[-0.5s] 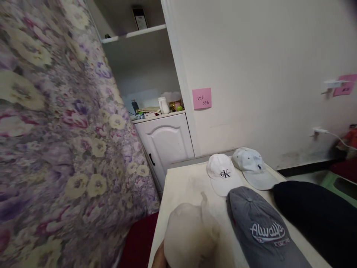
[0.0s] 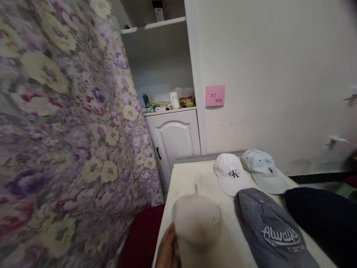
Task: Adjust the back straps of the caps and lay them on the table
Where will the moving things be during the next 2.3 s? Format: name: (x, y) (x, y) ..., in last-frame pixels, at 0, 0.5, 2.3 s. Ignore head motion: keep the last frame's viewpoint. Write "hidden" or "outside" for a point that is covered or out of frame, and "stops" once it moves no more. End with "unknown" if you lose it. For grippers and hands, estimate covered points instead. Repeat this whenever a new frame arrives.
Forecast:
beige baseball cap: hidden (197, 187) (201, 195)

